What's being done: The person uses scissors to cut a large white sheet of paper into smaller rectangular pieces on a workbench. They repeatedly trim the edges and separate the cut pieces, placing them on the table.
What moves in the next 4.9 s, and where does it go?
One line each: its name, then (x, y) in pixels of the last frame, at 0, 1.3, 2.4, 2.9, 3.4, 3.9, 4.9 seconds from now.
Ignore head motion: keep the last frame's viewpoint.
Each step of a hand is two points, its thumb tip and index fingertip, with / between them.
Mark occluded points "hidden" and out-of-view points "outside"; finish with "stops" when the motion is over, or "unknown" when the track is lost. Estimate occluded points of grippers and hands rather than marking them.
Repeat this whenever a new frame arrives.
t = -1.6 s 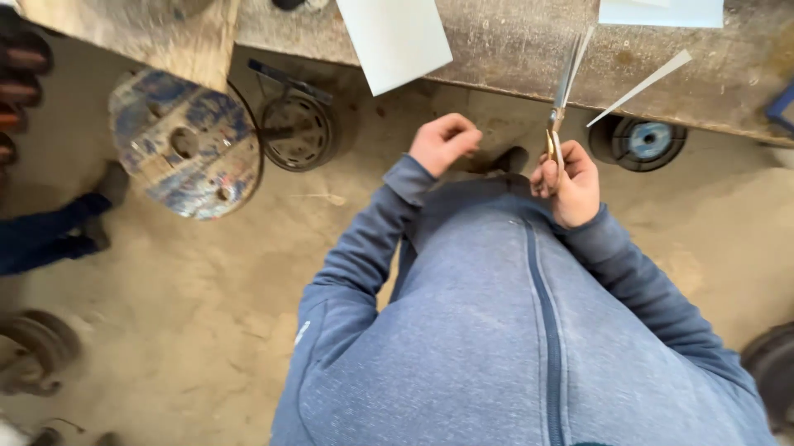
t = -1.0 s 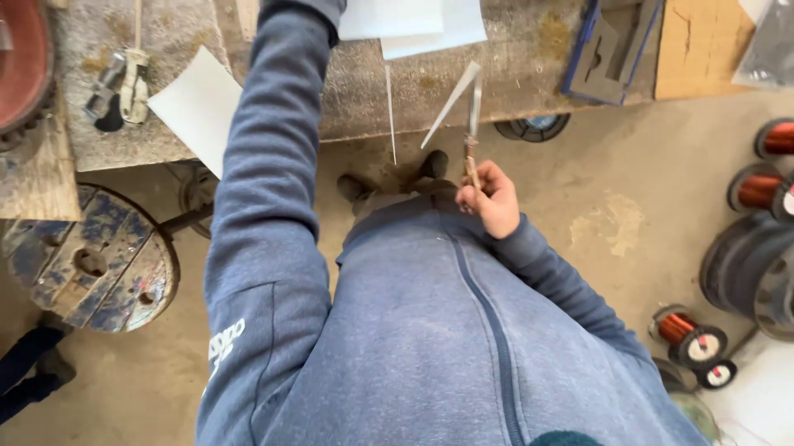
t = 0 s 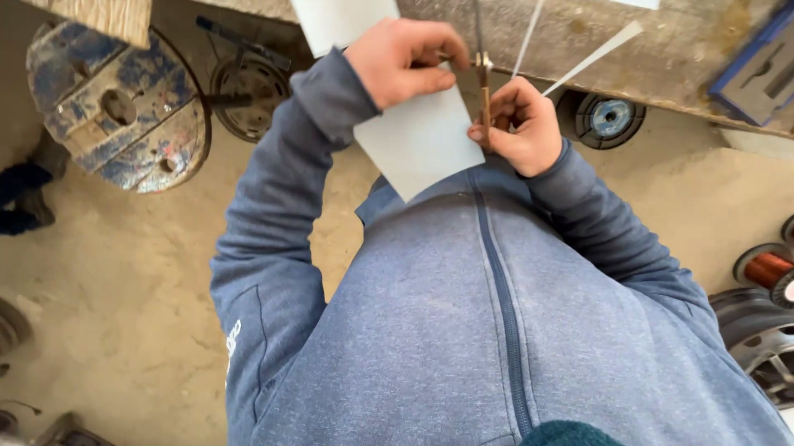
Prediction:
brass-handled scissors: (483, 64) (574, 45) (487, 105) (488, 104) (489, 106) (493, 107) (505, 100)
white paper sheet: (419, 139) (525, 51) (414, 41) (413, 38) (418, 34) (461, 1) outside
left hand: (449, 78)/(457, 64) (473, 159)/(486, 109) (473, 72)/(476, 66) (475, 72)/(479, 67) (478, 73)/(481, 74) (483, 86)/(482, 103) (491, 113)/(496, 110)
right hand: (476, 133)/(492, 114) (541, 72)/(570, 65) (477, 168)/(488, 139) (477, 164)/(489, 139) (475, 158)/(492, 141) (480, 155)/(493, 140) (487, 145)/(499, 131)

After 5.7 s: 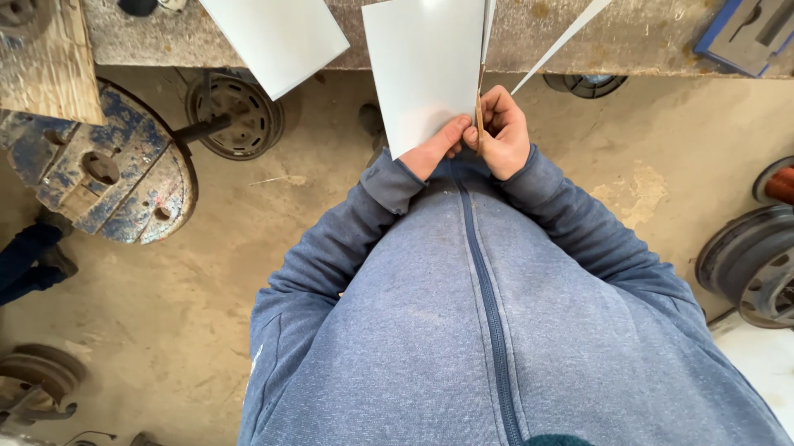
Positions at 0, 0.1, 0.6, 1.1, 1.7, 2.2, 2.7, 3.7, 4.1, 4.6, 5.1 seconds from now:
brass-handled scissors: (481, 74) (479, 70) (546, 32) (590, 22) (567, 43) (527, 86) outside (514, 36) (523, 43) (471, 116) (469, 113)
white paper sheet: (424, 72) (421, 67) (273, 54) (291, 81) stops
white paper sheet: hidden hidden hidden hidden hidden hidden (382, 37) (423, 79) (423, 77) (409, 74) (399, 75)
left hand: (462, 119)/(468, 124) (461, 115)/(468, 118) (330, 71)/(357, 100) (448, 80)/(450, 100) outside/(414, 9) unknown
right hand: (466, 129)/(476, 114) (467, 122)/(478, 111) (535, 102)/(536, 86) (552, 80)/(572, 74) (536, 99)/(553, 93) (505, 134)/(520, 126) (508, 61)/(535, 40) (477, 74)/(511, 65) (488, 116)/(514, 101) (470, 187)/(477, 147) (466, 186)/(475, 144)

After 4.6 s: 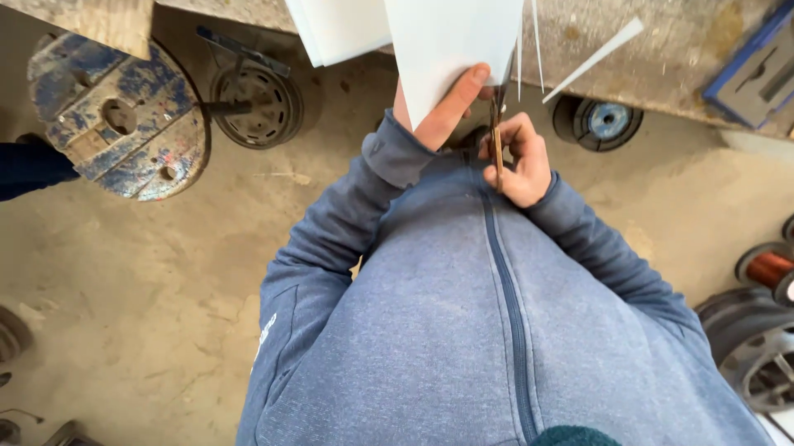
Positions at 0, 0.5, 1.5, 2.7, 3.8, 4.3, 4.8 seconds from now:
brass-handled scissors: (496, 105) (494, 103) (495, 104) (503, 118) (516, 89) (553, 54) (525, 49)
white paper sheet: (450, 47) (440, 48) (442, 50) (469, 53) (476, 65) (405, 32) outside
left hand: (479, 75)/(484, 64) (474, 76)/(480, 64) (475, 79)/(481, 69) (489, 109)/(496, 110) (492, 120)/(497, 129) (442, 76)/(448, 95) (357, 90)/(372, 121)
right hand: (485, 171)/(495, 139) (481, 170)/(493, 137) (478, 156)/(493, 141) (488, 151)/(500, 135) (495, 139)/(506, 127) (538, 103)/(537, 96) (516, 98)/(534, 91)

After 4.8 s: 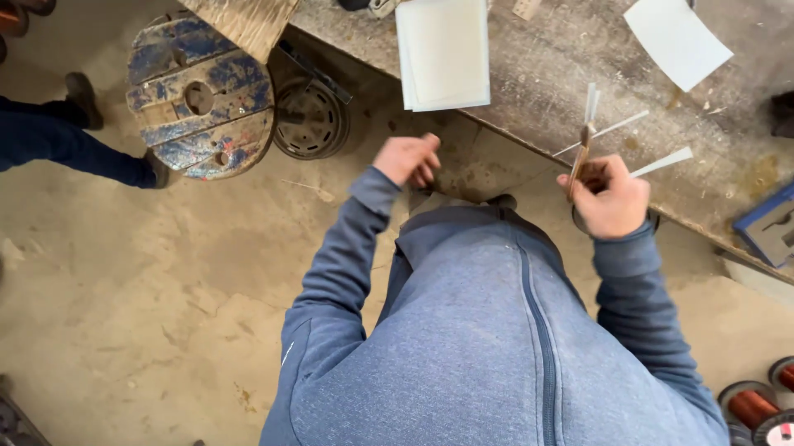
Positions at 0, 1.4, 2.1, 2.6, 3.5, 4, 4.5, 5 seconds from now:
brass-handled scissors: (586, 136) (577, 107) stops
stack of white sheets: (444, 52) (626, 95) (506, 86) (484, 75) (507, 85) (510, 87) (499, 98) (471, 147)
white paper sheet: (677, 41) hidden (686, 95) (618, 62) hidden hidden hidden hidden
left hand: (428, 130)/(431, 159) (567, 100)/(571, 80) (478, 110)/(480, 94) (467, 99)/(466, 84) (484, 97)/(484, 78) (487, 97)/(487, 83) (484, 120)/(478, 99) (468, 185)/(463, 164)
right hand: (569, 174)/(587, 173) (600, 109)/(624, 94) (687, 118)/(733, 95) (635, 88)/(656, 74) (514, 97)/(533, 71) (512, 93)/(526, 79) (511, 117)/(518, 95) (491, 153)/(487, 131)

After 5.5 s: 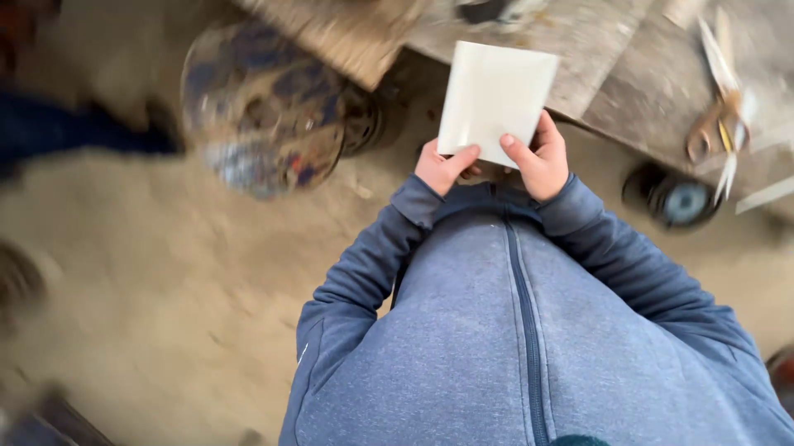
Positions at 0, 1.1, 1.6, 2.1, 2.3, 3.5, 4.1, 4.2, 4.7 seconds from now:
stack of white sheets: (496, 103) (406, 52) stops
wide tapered paper strip: (765, 195) (765, 195) (609, 97) hidden hidden hidden hidden hidden hidden
thin paper strip: (716, 103) (716, 103) (716, 103) (531, 82) hidden hidden hidden hidden hidden
left hand: (477, 151)/(480, 147) (487, 159)/(495, 163) (510, 133)/(531, 124) (506, 86)/(533, 66) (506, 87)/(532, 66) (543, 163)/(560, 98) (523, 163)/(545, 113) (523, 170)/(544, 118) (494, 160)/(526, 134)
right hand: (507, 137)/(514, 113) (607, 201)/(616, 195) (564, 139)/(589, 106) (528, 119)/(572, 71) (531, 105)/(565, 69) (551, 157)/(578, 119) (555, 136)/(578, 97) (552, 137)/(568, 98) (511, 188)/(537, 137)

